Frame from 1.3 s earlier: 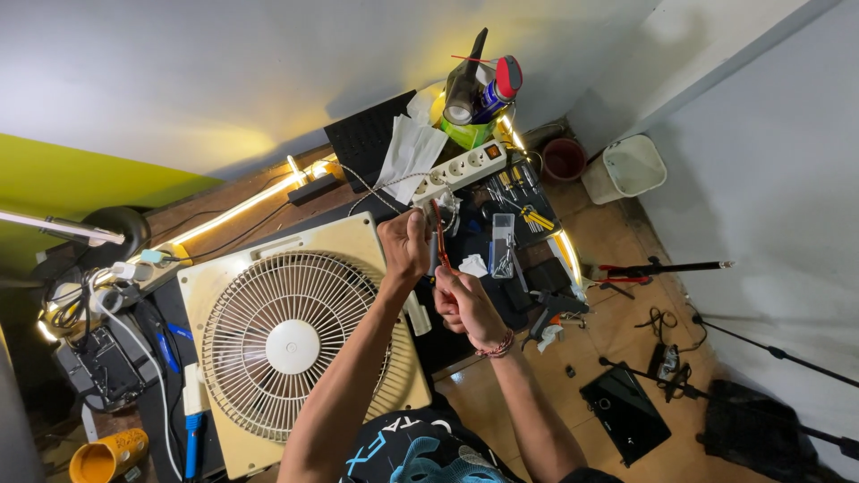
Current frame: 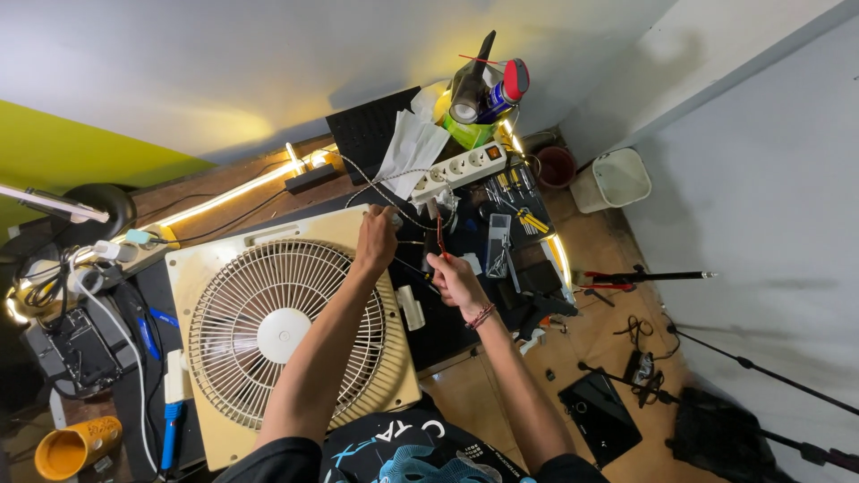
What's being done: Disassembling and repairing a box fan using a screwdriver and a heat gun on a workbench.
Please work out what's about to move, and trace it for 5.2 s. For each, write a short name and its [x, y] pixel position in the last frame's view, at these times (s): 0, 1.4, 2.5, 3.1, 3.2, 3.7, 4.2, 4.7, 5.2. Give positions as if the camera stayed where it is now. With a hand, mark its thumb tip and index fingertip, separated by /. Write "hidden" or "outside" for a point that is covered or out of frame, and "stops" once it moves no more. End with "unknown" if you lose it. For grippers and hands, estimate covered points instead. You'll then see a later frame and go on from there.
red toothbrush: [440, 239] [237, 310] [223, 310] [224, 300] [227, 302] [223, 301] [243, 329] [247, 322] [231, 303]
left hand: [396, 228]/[397, 215] [230, 344]/[170, 316] [226, 348]/[169, 322] [228, 347]/[173, 321] [228, 347]/[174, 321] [228, 347]/[176, 319] stops
right hand: [426, 256]/[442, 275] [247, 323]/[253, 316] [229, 318]/[236, 315] [236, 314]/[243, 310] [237, 316]/[245, 312] [237, 316]/[244, 312] [252, 342]/[263, 340] [254, 339]/[267, 335] [236, 317]/[247, 315]

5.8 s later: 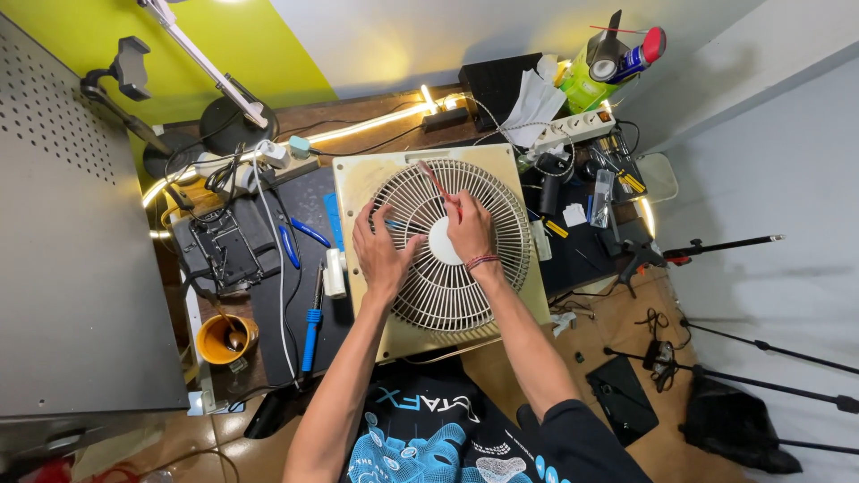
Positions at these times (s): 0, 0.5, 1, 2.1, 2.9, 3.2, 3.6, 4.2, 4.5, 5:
red toothbrush: [440, 189] [455, 211] [453, 211] [461, 202] [472, 195] [470, 198] [487, 186] [495, 211] [502, 200] [522, 213]
right hand: [446, 205]/[451, 205] [460, 228]/[467, 228] [457, 227]/[464, 230] [464, 217]/[470, 218] [474, 212]/[477, 213] [471, 217]/[473, 219] [489, 202]/[494, 206] [496, 228]/[499, 228] [501, 215]/[504, 217] [519, 228]/[523, 232]

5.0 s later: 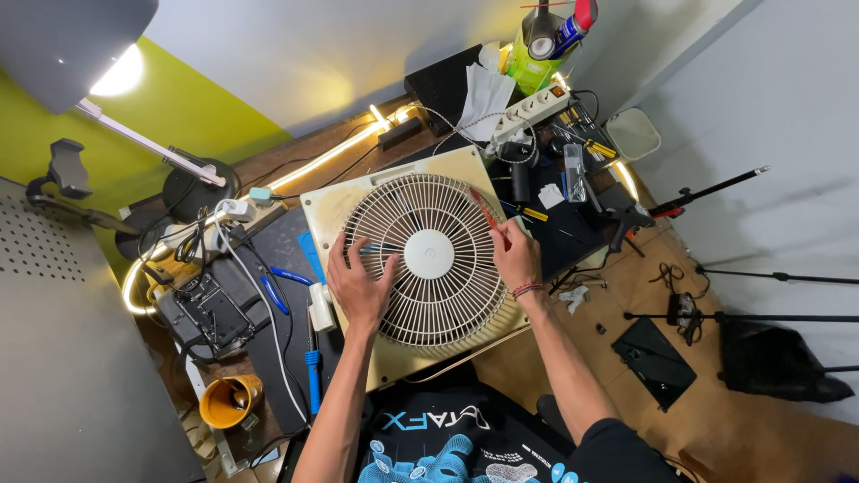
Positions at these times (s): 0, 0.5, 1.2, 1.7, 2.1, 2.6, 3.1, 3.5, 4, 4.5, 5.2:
red toothbrush: [487, 215] [469, 230] [489, 226] [487, 213] [512, 210] [490, 235] [505, 222] [493, 247] [512, 233] [510, 250] [510, 253]
left hand: [397, 256]/[366, 241] [396, 256]/[365, 241] [397, 256]/[368, 242] [451, 270]/[425, 230] [451, 270]/[424, 234] [452, 268]/[425, 231] [453, 267]/[429, 229] stops
right hand: [487, 231]/[494, 233] [473, 246]/[477, 244] [488, 240]/[492, 240] [491, 229]/[493, 230] [517, 228]/[519, 229] [499, 253]/[501, 249] [510, 240]/[511, 238] [499, 263]/[498, 260] [516, 253]/[517, 255] [517, 267]/[516, 265] [514, 270]/[517, 268]

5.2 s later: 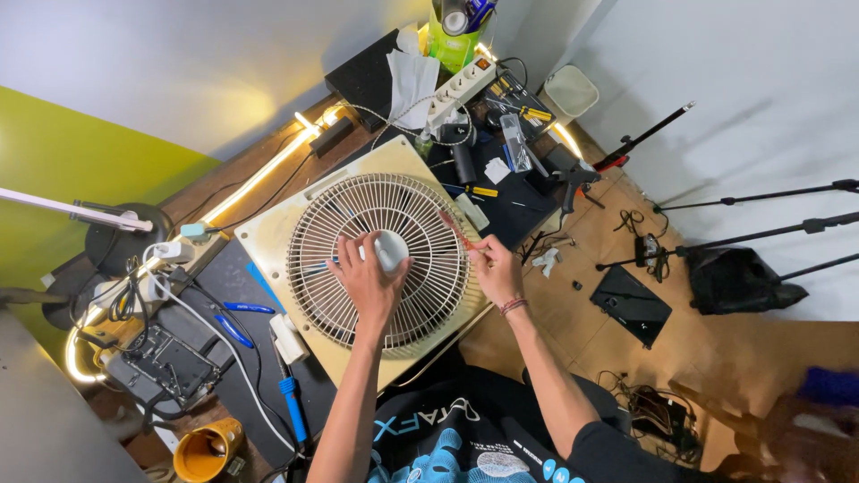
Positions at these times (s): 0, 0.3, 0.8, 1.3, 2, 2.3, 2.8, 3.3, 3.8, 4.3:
red toothbrush: [463, 237] [454, 245] [478, 235] [467, 248] [465, 253] [455, 257] [398, 258] [440, 257] [436, 270] [419, 298]
left hand: [410, 263]/[378, 235] [410, 265]/[378, 238] [410, 263]/[376, 237] [408, 263]/[375, 237] [408, 265]/[375, 238] [371, 291]/[324, 253] [366, 299]/[316, 260] [366, 299]/[319, 261] [367, 300]/[322, 264] [370, 303]/[328, 269]
right hand: [470, 254]/[472, 251] [463, 261]/[465, 258] [488, 254]/[487, 253] [483, 261]/[481, 259] [481, 265]/[481, 264] [467, 262]/[469, 260] [414, 262]/[417, 262] [452, 269]/[456, 264] [449, 281]/[451, 277] [435, 302]/[435, 300]

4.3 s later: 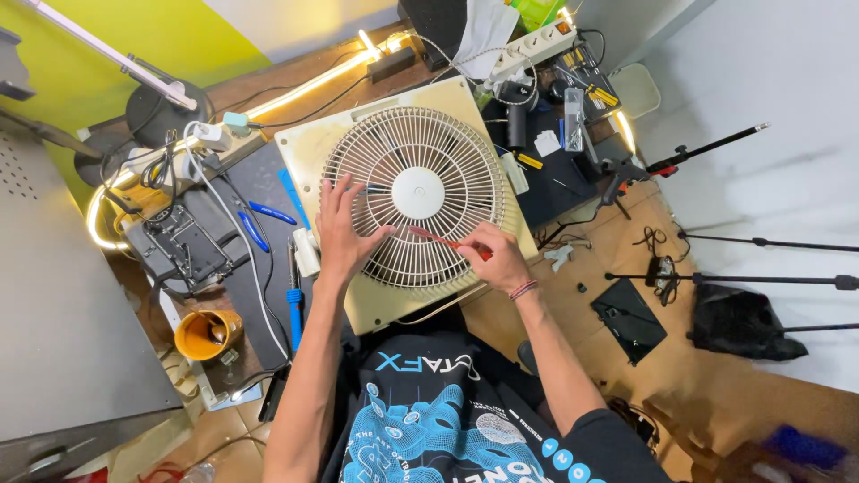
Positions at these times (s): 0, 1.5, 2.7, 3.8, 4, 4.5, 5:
red toothbrush: [444, 241] [382, 210] [354, 183] [330, 176] [311, 186] [325, 182] [318, 191]
left hand: [399, 230]/[366, 186] [390, 249]/[319, 186] [383, 246]/[297, 189] [373, 242]/[277, 196] stops
right hand: [459, 250]/[459, 248] [391, 219]/[397, 217] [367, 188]/[373, 190] [343, 170]/[348, 163] [314, 170]/[324, 171] [327, 163]/[333, 161] [328, 181]/[339, 180]

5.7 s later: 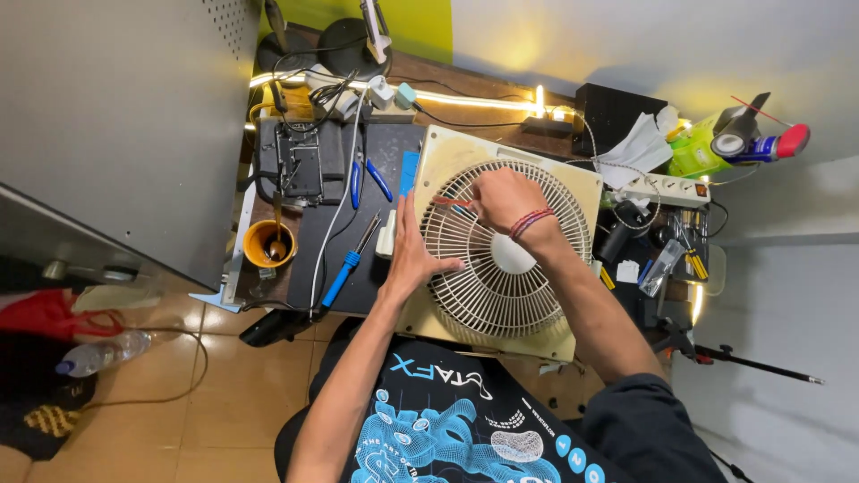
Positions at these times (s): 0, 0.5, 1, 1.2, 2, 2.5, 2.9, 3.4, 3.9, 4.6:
red toothbrush: [458, 203] [466, 217] [464, 242] [468, 247] [476, 264] [473, 246] [454, 234] [456, 230] [448, 225] hidden
left hand: [468, 273]/[411, 191] [468, 270]/[418, 232] [455, 304]/[431, 261] [455, 305]/[432, 263] [463, 294]/[428, 255] [465, 294]/[429, 251] [461, 293]/[421, 242] [459, 293]/[421, 243] [454, 291]/[417, 241] [449, 297]/[414, 245]
right hand: [477, 205]/[479, 209] [484, 228]/[486, 225] [475, 254]/[481, 250] [479, 263]/[483, 258] [490, 275]/[495, 273] [491, 253]/[495, 251] [471, 243]/[475, 242] [474, 235]/[478, 237] [466, 232]/[471, 237] [432, 201]/[436, 207]

